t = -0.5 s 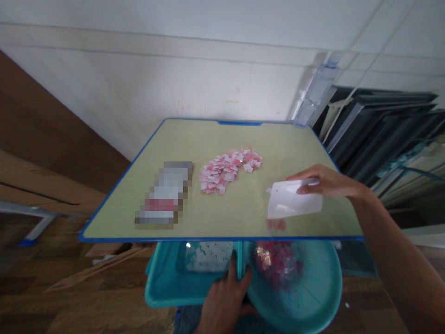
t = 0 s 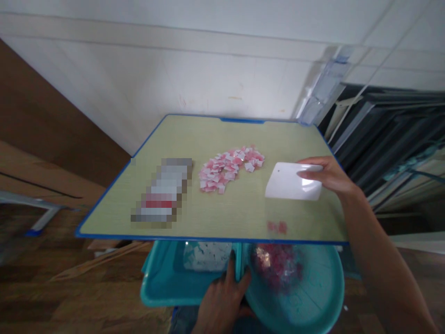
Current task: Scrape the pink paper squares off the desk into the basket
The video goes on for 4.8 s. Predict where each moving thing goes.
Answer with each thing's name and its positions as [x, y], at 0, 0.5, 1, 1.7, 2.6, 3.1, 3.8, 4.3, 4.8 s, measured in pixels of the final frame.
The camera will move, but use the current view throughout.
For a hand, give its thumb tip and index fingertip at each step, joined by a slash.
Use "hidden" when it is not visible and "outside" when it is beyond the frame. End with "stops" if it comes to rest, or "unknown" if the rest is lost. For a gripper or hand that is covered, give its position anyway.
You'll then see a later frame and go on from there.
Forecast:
white plastic scraper: [293, 182] [282, 199] [287, 218] [307, 179] [314, 174] [283, 194] [254, 203] [247, 213] [245, 217]
small bunch of pink paper squares: [277, 227] [277, 227] [283, 239] hidden hidden hidden hidden hidden hidden
whitish paper square: [268, 192] [268, 192] [268, 192] [273, 191] [277, 197] [251, 215] [221, 232] [218, 238] [216, 243]
left hand: [244, 317]/[249, 271] [244, 315]/[249, 271] [244, 314]/[249, 269] [243, 310]/[248, 270] [246, 314]/[249, 270] [248, 315]/[250, 271] [253, 321]/[253, 271] [252, 317]/[252, 269] [252, 316]/[252, 269]
right hand: [300, 176]/[296, 166] [289, 195]/[280, 189] [292, 210]/[279, 204] [314, 175]/[311, 173] [320, 171]/[320, 167] [288, 189]/[286, 186] [257, 195]/[254, 191] [251, 204]/[248, 200] [251, 209]/[246, 204]

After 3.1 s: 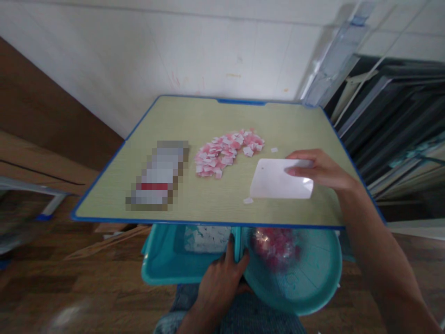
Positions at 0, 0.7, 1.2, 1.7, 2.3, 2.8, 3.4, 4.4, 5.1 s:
white plastic scraper: [282, 179] [251, 187] [244, 198] [242, 202] [243, 202] [307, 142] [275, 180] [258, 181] [246, 196]
whitish paper square: [248, 200] [218, 216] [214, 222] [213, 227] hidden hidden hidden hidden hidden
whitish paper square: [274, 149] [274, 149] [274, 149] [274, 149] [274, 149] [274, 149] [250, 205] [223, 204] [215, 222]
right hand: [287, 173]/[285, 170] [254, 180]/[252, 176] [248, 189]/[245, 185] [247, 194]/[243, 189] [249, 192]/[243, 186] [311, 136]/[314, 131] [279, 172]/[274, 168] [261, 173]/[258, 168] [248, 185]/[247, 183]

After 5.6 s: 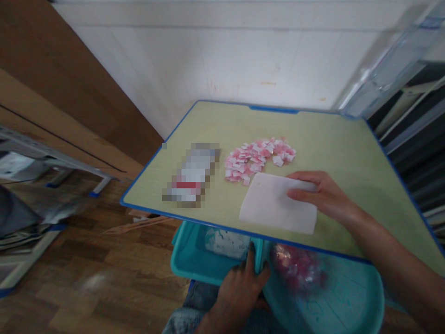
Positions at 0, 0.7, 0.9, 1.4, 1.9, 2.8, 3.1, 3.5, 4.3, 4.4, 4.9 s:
white plastic scraper: [280, 203] [322, 162] [312, 161] [291, 166] [310, 200] [279, 194] [303, 204] [326, 218] [340, 235] [346, 243] [351, 252]
left hand: [264, 313]/[268, 265] [262, 312]/[268, 263] [262, 309]/[267, 264] [260, 308]/[267, 264] [262, 310]/[266, 264] [260, 308]/[266, 263] [260, 307]/[266, 263] [261, 305]/[266, 262] stops
right hand: [288, 192]/[284, 186] [331, 157]/[329, 150] [319, 156]/[315, 150] [299, 160]/[288, 153] [318, 192]/[305, 186] [291, 192]/[281, 190] [315, 200]/[303, 198] [343, 217]/[329, 211] [358, 243]/[348, 233] [363, 250]/[352, 242] [372, 264]/[355, 254]

